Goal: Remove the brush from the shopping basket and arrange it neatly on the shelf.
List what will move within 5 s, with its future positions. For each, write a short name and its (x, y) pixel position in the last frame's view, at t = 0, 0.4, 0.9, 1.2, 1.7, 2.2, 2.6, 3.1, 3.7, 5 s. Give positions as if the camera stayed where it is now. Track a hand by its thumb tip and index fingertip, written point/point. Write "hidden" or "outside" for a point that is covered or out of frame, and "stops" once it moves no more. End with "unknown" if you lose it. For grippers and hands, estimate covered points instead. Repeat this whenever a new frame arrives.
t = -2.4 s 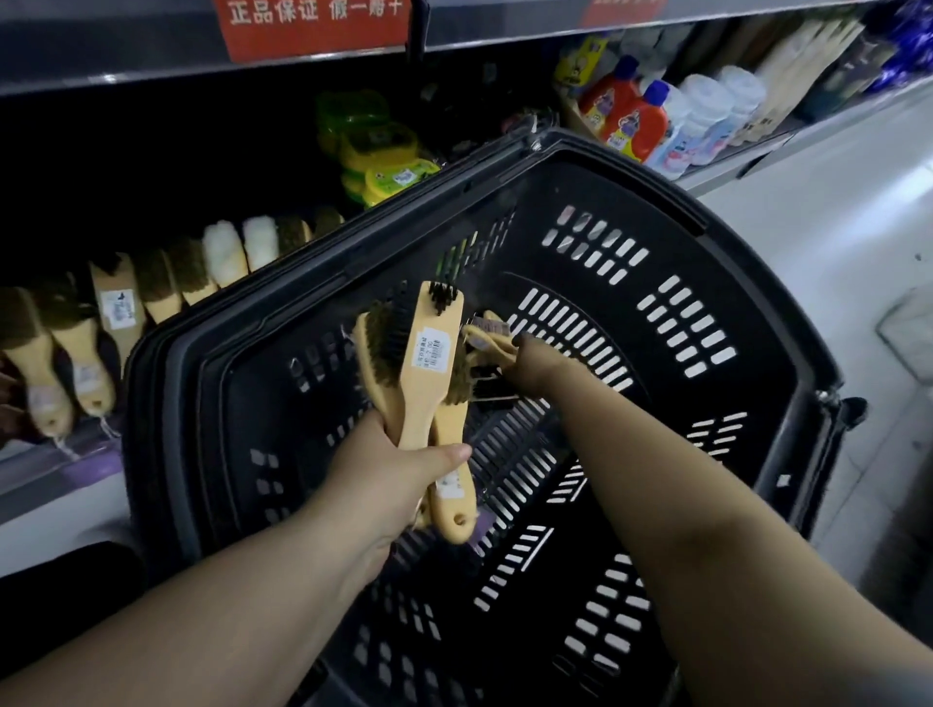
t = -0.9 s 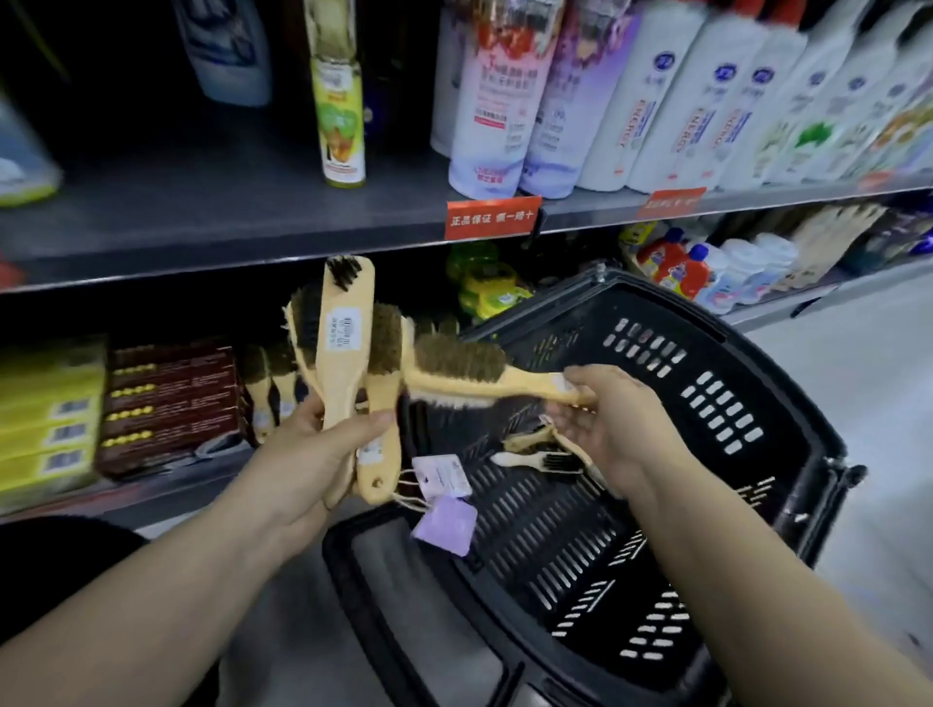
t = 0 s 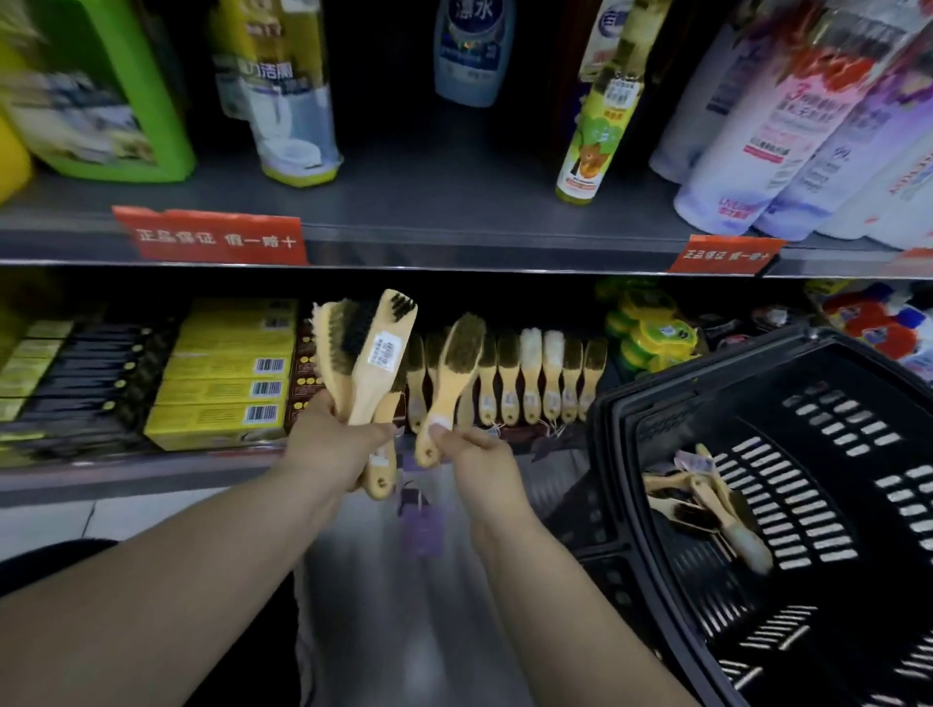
wooden brush with black bristles: (379, 361) (367, 346) (357, 331) (371, 335) (383, 339) (382, 341) (387, 342) (391, 343) (397, 339) (463, 353)
wooden brush with brown and white bristles: (383, 437) (378, 403) (373, 370) (381, 374) (400, 377) (392, 376) (397, 378) (401, 380) (413, 374) (420, 354)
wooden brush with brown and white bristles: (335, 372) (334, 356) (332, 342) (345, 344) (357, 348) (354, 347) (360, 345) (363, 348) (371, 345) (406, 340)
wooden brush with brown and white bristles: (450, 386) (431, 358) (417, 370) (423, 366) (419, 360) (450, 346) stops
right hand: (432, 431)/(423, 443) (428, 389)/(428, 388) (417, 393)/(425, 395) (419, 385)/(424, 392) (422, 377)/(405, 383) (432, 434)/(444, 396) (413, 439)/(435, 403) (424, 426)/(436, 449) (399, 406)/(409, 381) (454, 390)/(448, 381)

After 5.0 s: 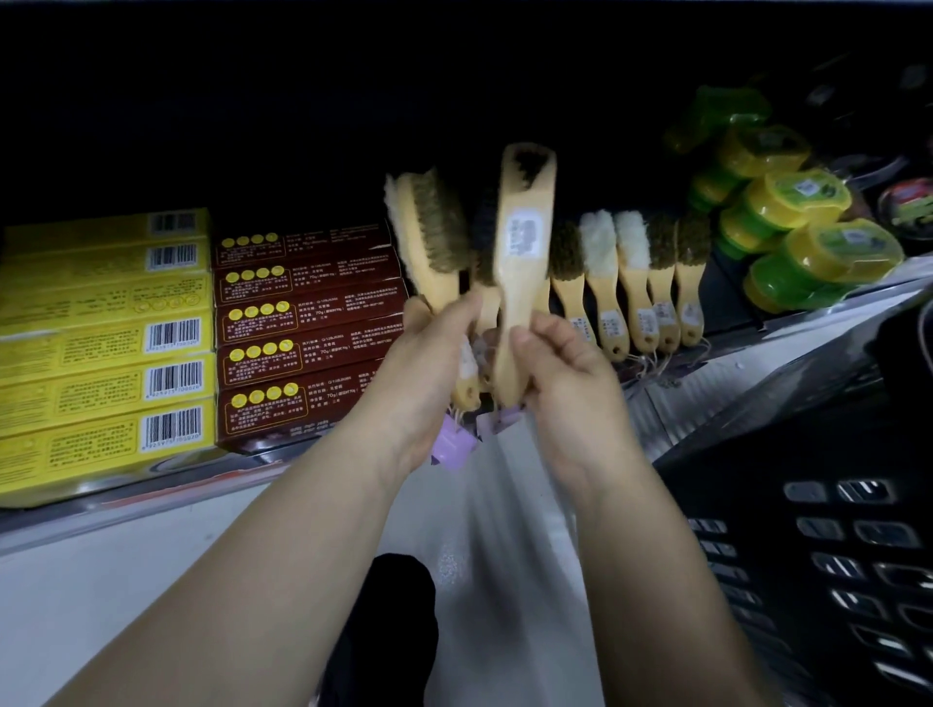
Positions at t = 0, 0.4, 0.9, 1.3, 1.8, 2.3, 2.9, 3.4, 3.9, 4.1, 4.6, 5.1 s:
wooden brush with black bristles: (520, 265) (530, 272) (551, 260) (529, 281) (534, 275) stops
wooden brush with brown and white bristles: (442, 277) (436, 289) (468, 281) (478, 303) (527, 256) (592, 278) (559, 283) (568, 262) stops
wooden brush with brown and white bristles: (410, 255) (418, 265) (427, 277) (430, 287) stops
wooden brush with brown and white bristles: hidden hidden hidden hidden hidden hidden hidden (927, 442) (927, 442) (927, 442) (879, 431) outside
left hand: (474, 290)/(473, 304) (452, 340)/(474, 309) (485, 328)/(500, 303) (492, 342)/(504, 319) (534, 302)/(540, 275) (545, 354)/(563, 278) (522, 341)/(533, 267) (622, 290)/(635, 253) outside outside outside outside
right hand: (511, 334)/(497, 319) (530, 316)/(521, 307) (547, 309)/(554, 284) (533, 327)/(520, 315) (555, 306)/(533, 295) (583, 319)/(584, 308) (551, 339)/(567, 308) (639, 283)/(668, 239) outside outside (861, 453)/(877, 429) (909, 476)/(872, 480)

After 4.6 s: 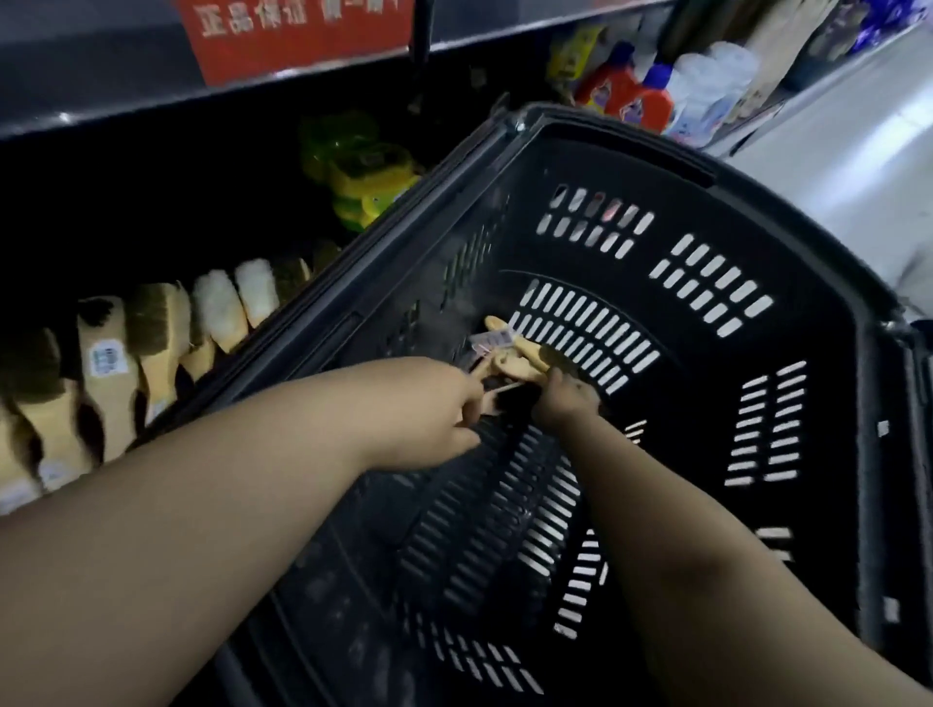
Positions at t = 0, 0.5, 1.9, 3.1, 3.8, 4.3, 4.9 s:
wooden brush with brown and white bristles: (547, 379) (535, 429) (497, 323) (493, 269) (511, 288) (508, 268) (518, 284)
wooden brush with black bristles: (503, 396) hidden (581, 359) (535, 296) (547, 322) (565, 283) (572, 297)
wooden brush with brown and white bristles: (528, 347) (528, 347) hidden (533, 342) (507, 466) (596, 394) (571, 352)
left hand: (486, 431)/(481, 420) (469, 432)/(501, 367) (481, 357)/(501, 356) (514, 322)/(488, 319) (498, 371)/(499, 354) (540, 354)/(529, 338) (567, 365)/(563, 337)
right hand: (538, 403)/(554, 375) (510, 433)/(512, 438) (560, 295)/(543, 328) (537, 371)/(546, 342) (508, 488)/(531, 427) (595, 427)/(539, 383) (608, 295)/(612, 290)

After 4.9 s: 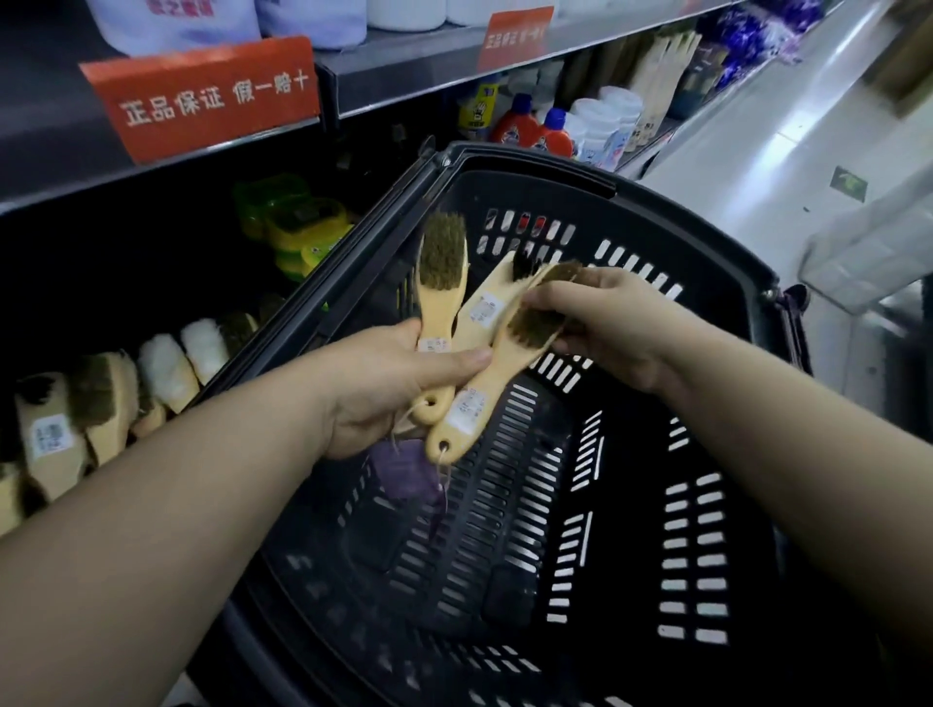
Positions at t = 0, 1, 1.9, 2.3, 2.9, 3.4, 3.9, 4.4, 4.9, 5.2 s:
wooden brush with brown and white bristles: (439, 306) (491, 319) (390, 258) (422, 267) (361, 289) outside outside outside outside outside
wooden brush with black bristles: (485, 311) (530, 291) (426, 195) hidden hidden hidden hidden hidden hidden hidden
wooden brush with brown and white bristles: (503, 361) (545, 335) (445, 291) (467, 304) (432, 308) outside outside (13, 500) outside outside
wooden brush with brown and white bristles: (466, 400) (466, 400) (481, 403) (483, 403) (534, 283) outside outside (46, 483) (29, 457) (172, 396)
left hand: (491, 370)/(489, 348) (484, 348)/(449, 334) (458, 341)/(455, 345) (466, 355)/(468, 354) (443, 327)/(461, 346) outside/(59, 482) outside (96, 507)/(87, 526) (21, 527)/(40, 514) (18, 540)/outside
right hand: (523, 306)/(526, 302) (478, 330)/(464, 328) (457, 394)/(457, 383) (463, 414)/(475, 419) (514, 301)/(485, 292) outside outside (151, 491)/(163, 481) (27, 528)/(62, 495) (173, 424)/(177, 413)

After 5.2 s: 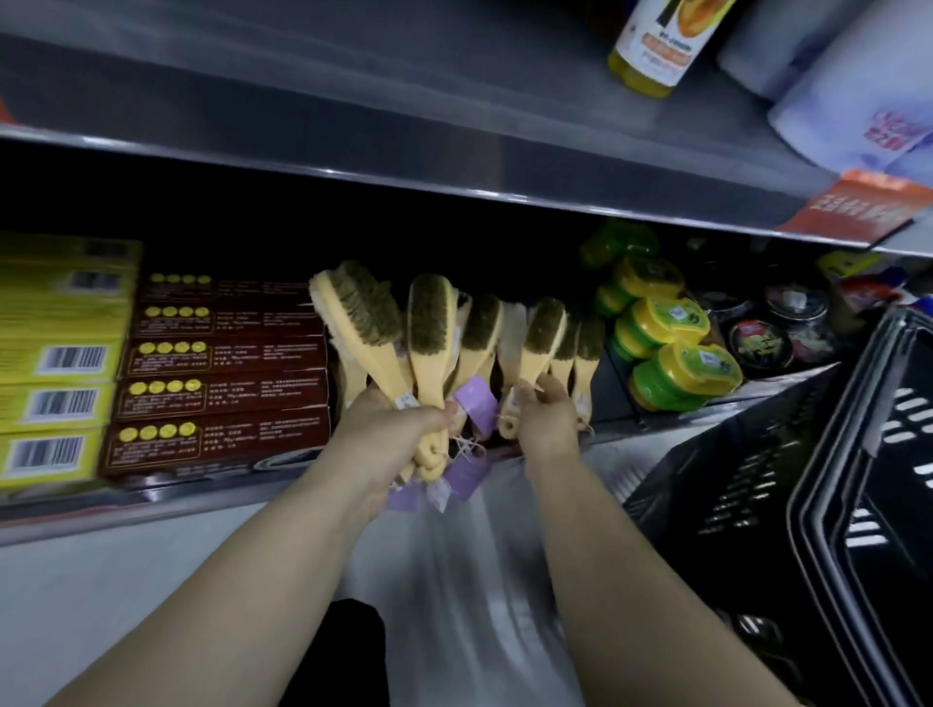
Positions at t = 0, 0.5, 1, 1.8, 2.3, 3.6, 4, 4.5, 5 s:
wooden brush with brown and white bristles: (376, 354) (389, 359) (412, 356) (446, 344) (457, 351) (517, 366) (527, 369) (530, 354) (582, 352)
wooden brush with black bristles: hidden hidden (450, 410) (471, 330) (480, 341) (582, 353) (566, 346) (567, 351) (563, 365)
wooden brush with brown and white bristles: (430, 367) (441, 373) (462, 370) (557, 363) (532, 361) stops
wooden brush with brown and white bristles: (534, 361) (551, 380) (503, 359) stops
left hand: (456, 414)/(448, 415) (446, 420)/(455, 408) (461, 425)/(460, 405) (497, 411)/(490, 382) (489, 418)/(492, 389) (536, 397)/(531, 395) (546, 395)/(540, 387) (525, 361)/(525, 382) (571, 385)/(578, 378)
right hand: (522, 383)/(521, 375) (537, 407)/(540, 382) (498, 387)/(506, 373) (548, 374)/(535, 371) (528, 387)/(549, 361) (581, 381)/(576, 362) (555, 375)/(569, 349) (545, 383)/(562, 364) (566, 397)/(550, 391)

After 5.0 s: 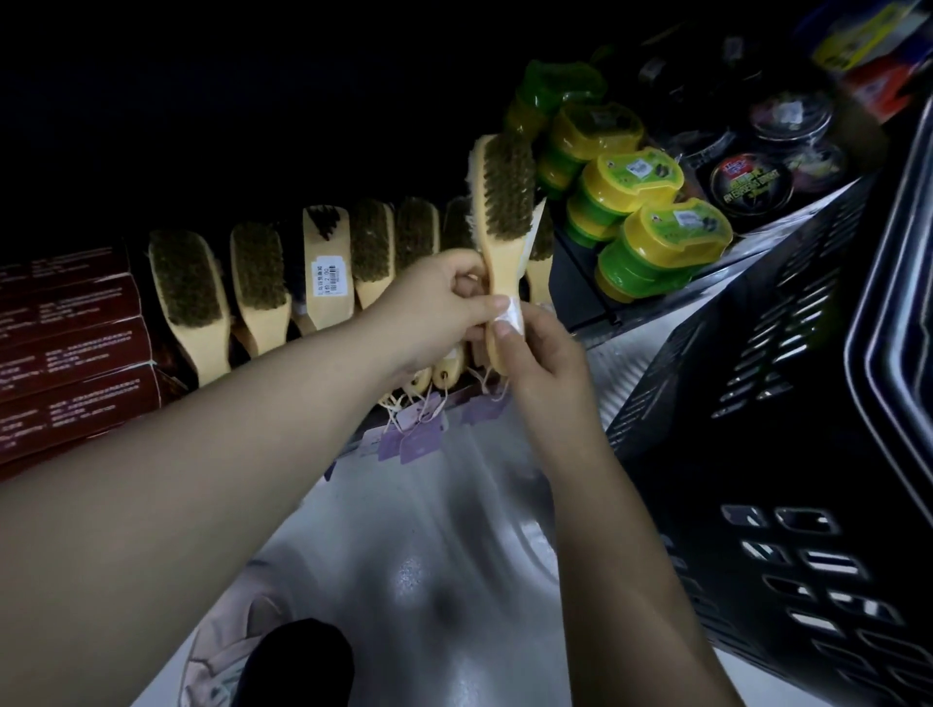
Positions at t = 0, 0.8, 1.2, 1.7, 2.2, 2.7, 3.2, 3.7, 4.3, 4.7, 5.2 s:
wooden brush with brown and white bristles: (503, 248) (536, 264) (533, 262) (446, 317) (446, 317) (446, 317) hidden hidden hidden hidden hidden
left hand: (506, 298)/(513, 285) (479, 364)/(498, 288) (345, 395)/(361, 301) (3, 532)/outside outside outside unknown
right hand: (501, 316)/(480, 312) (523, 314)/(520, 303) (501, 323)/(503, 291) (68, 462)/(82, 373) outside outside outside outside outside unknown

